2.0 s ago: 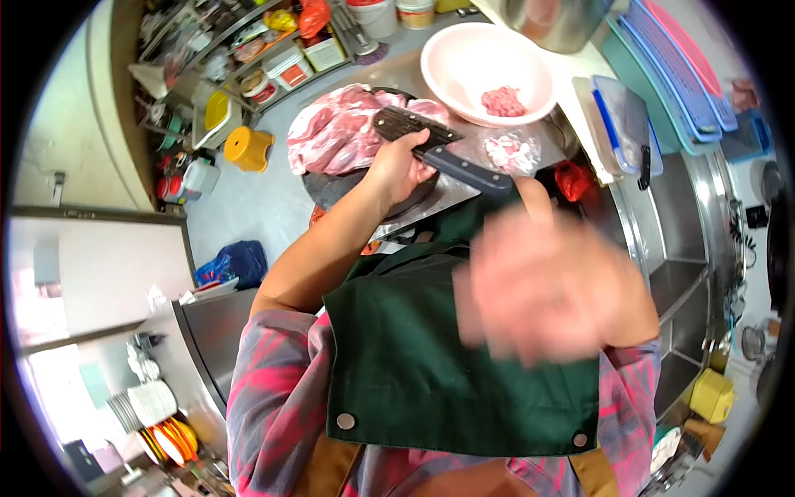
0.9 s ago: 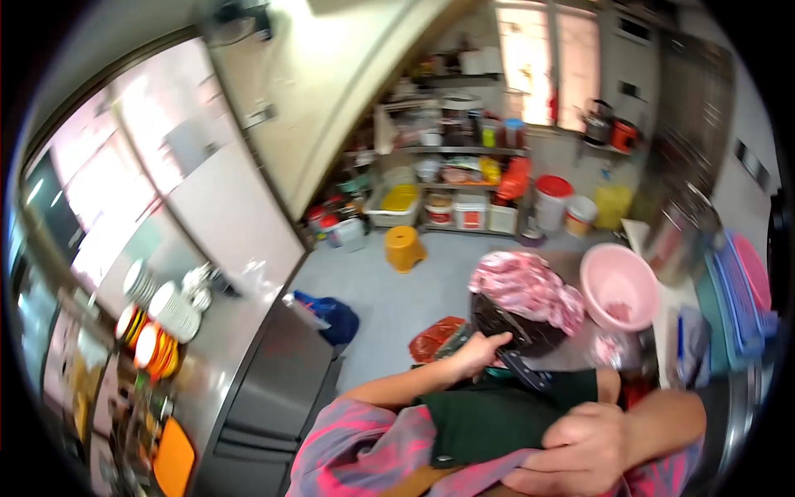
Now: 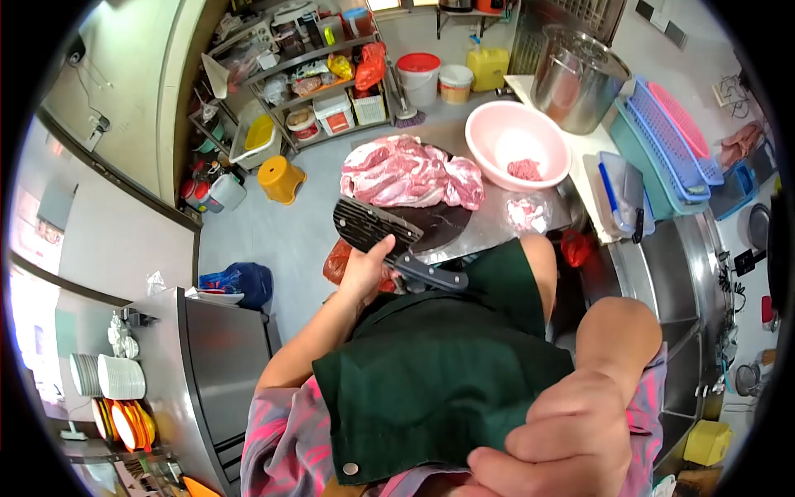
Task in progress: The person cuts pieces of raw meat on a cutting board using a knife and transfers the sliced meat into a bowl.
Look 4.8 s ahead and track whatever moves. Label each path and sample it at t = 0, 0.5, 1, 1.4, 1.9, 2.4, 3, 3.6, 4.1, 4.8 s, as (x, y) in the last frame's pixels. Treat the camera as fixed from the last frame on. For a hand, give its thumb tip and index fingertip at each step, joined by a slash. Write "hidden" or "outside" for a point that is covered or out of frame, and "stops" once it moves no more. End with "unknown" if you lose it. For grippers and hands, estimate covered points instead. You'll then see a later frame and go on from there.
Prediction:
black-handled cleaver: (389, 239) (408, 232) (521, 195) (530, 201) (438, 234) (427, 228) (407, 230) (444, 222) (380, 211) (380, 210)
small chunk of raw pork: hidden hidden hidden (423, 174) (403, 245) (397, 234) (398, 240) (396, 230) (398, 238) (392, 227)
left hand: (391, 237)/(393, 232) (417, 232)/(415, 225) (445, 172)/(435, 161) (434, 186)/(427, 178) (398, 256)/(391, 243) (393, 249)/(390, 234) (403, 249)/(403, 227) stops
right hand: (493, 477)/(489, 478) (502, 381)/(502, 369) (530, 239)/(538, 215) (531, 243)/(540, 224) (455, 247)/(455, 241) (445, 240)/(446, 232) (422, 249)/(429, 239) (458, 238)/(462, 235) (395, 222)/(404, 219) (396, 222)/(403, 218)

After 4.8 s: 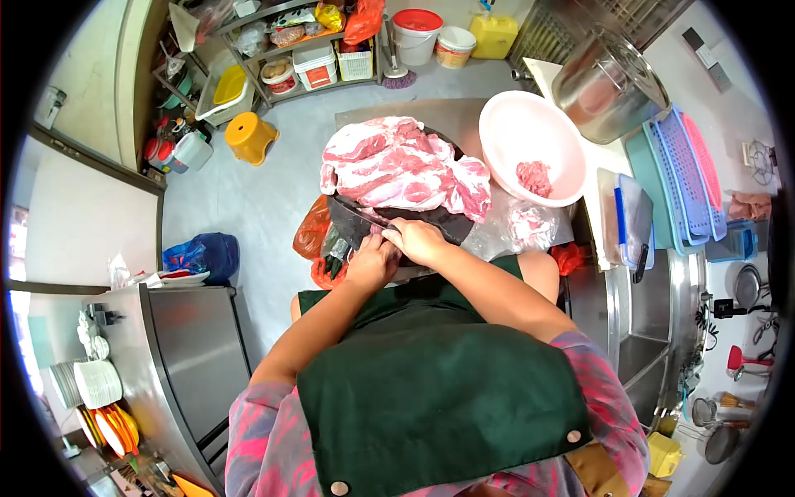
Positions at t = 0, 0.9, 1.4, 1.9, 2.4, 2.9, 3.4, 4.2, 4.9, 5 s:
black-handled cleaver: (370, 219) (399, 230) (394, 234) (411, 252) (390, 211) (373, 217) (409, 238) (417, 242) stops
left hand: (392, 261)/(396, 246) (393, 262)/(397, 247) (394, 258)/(400, 247) (395, 263)/(397, 249) (387, 259)/(391, 247) (392, 261)/(399, 253) (394, 258)/(396, 219) stops
right hand: (390, 238)/(397, 229) (420, 251)/(424, 241) (409, 254)/(418, 247) (436, 272)/(439, 256) (413, 218)/(415, 217) (390, 231)/(399, 225) (424, 253)/(429, 244) outside outside outside

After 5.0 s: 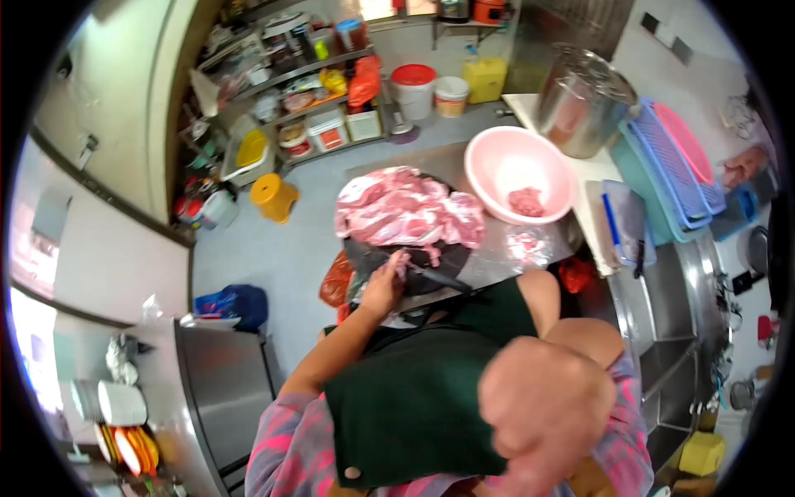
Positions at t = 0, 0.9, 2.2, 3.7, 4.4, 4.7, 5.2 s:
right hand: (512, 474)/(494, 475) (635, 460)/outside (643, 495)/outside (695, 414)/(659, 424) outside (360, 493)/(328, 489) (426, 286)/(426, 266)

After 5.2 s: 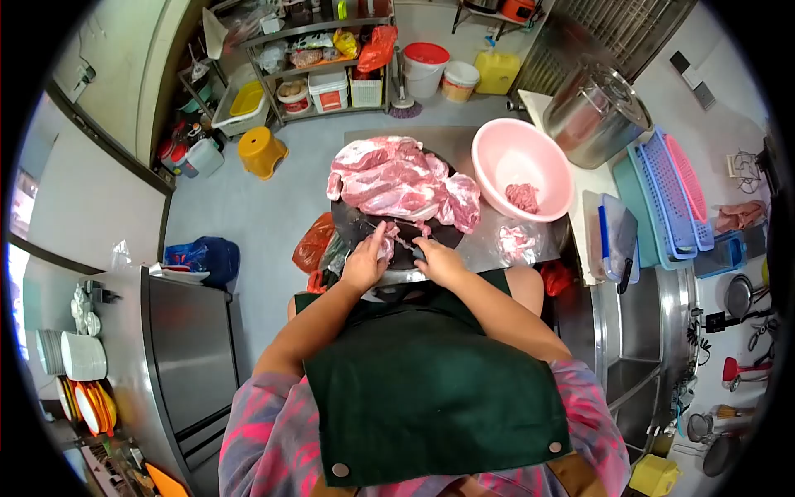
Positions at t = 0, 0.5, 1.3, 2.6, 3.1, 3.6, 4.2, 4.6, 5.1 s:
black-handled cleaver: (405, 244) (408, 244) (399, 248) (408, 251) (401, 243) (359, 224) (387, 243) (405, 240) (366, 229)
small chunk of raw pork: (385, 244) (380, 245) (379, 248) (379, 245) (372, 242) stops
left hand: (385, 259)/(383, 222) (381, 263)/(384, 249) (387, 259)/(389, 246) (384, 262)/(386, 249) (374, 256)/(375, 245) stops
right hand: (414, 263)/(417, 243) (424, 262)/(433, 250) (422, 275)/(428, 266) (429, 269)/(436, 259) (422, 264)/(428, 254) (373, 243)/(381, 233) (407, 264)/(413, 255) (422, 264)/(430, 254) (384, 251)/(391, 240)

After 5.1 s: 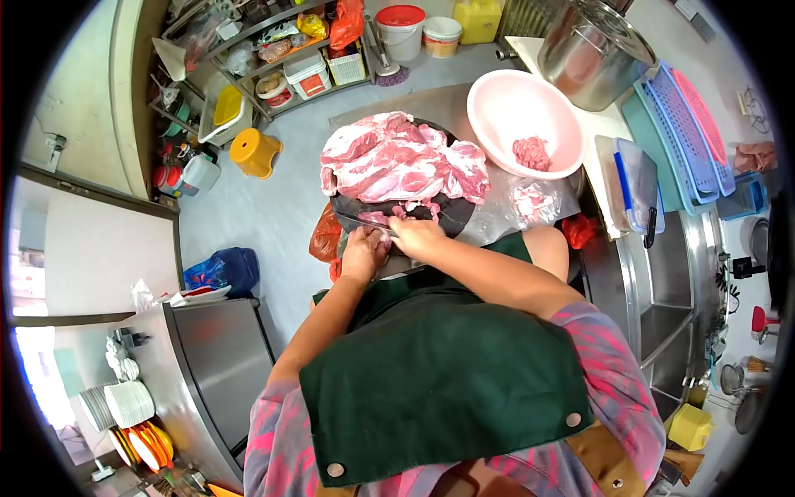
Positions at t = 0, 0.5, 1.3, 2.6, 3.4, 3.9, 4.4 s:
black-handled cleaver: (369, 222) (400, 230) (400, 231) (407, 225) (409, 236) (409, 225) (360, 224)
left hand: (383, 244)/(381, 234) (384, 244)/(382, 236) (380, 246)/(381, 236) (382, 253)/(388, 243) (387, 251)/(396, 238) stops
right hand: (393, 241)/(398, 228) (427, 249)/(435, 237) (425, 251)/(432, 238) (433, 242)/(438, 228) (427, 253)/(436, 241) (438, 248)/(446, 237) (384, 239)/(390, 227)

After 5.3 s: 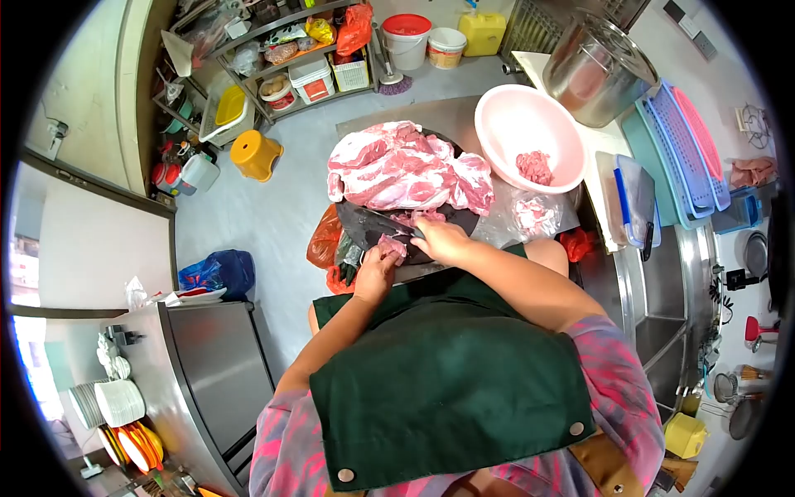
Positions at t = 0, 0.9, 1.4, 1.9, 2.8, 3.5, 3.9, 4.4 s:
black-handled cleaver: (389, 224) (409, 246) (431, 207) (416, 233) (366, 227) (404, 244) (394, 233) (421, 240)
left hand: (391, 266)/(398, 255) (389, 264)/(395, 258) (391, 256)/(392, 246) (381, 248)/(367, 243) (387, 262)/(388, 256) (388, 259)/(394, 246) (390, 260)/(387, 237) (395, 248)/(389, 220)
right hand: (414, 242)/(421, 230) (434, 264)/(436, 248) (456, 229)/(459, 217) (445, 256)/(450, 242) (395, 246)/(397, 234) (436, 267)/(435, 253) (420, 252)/(424, 238) outside

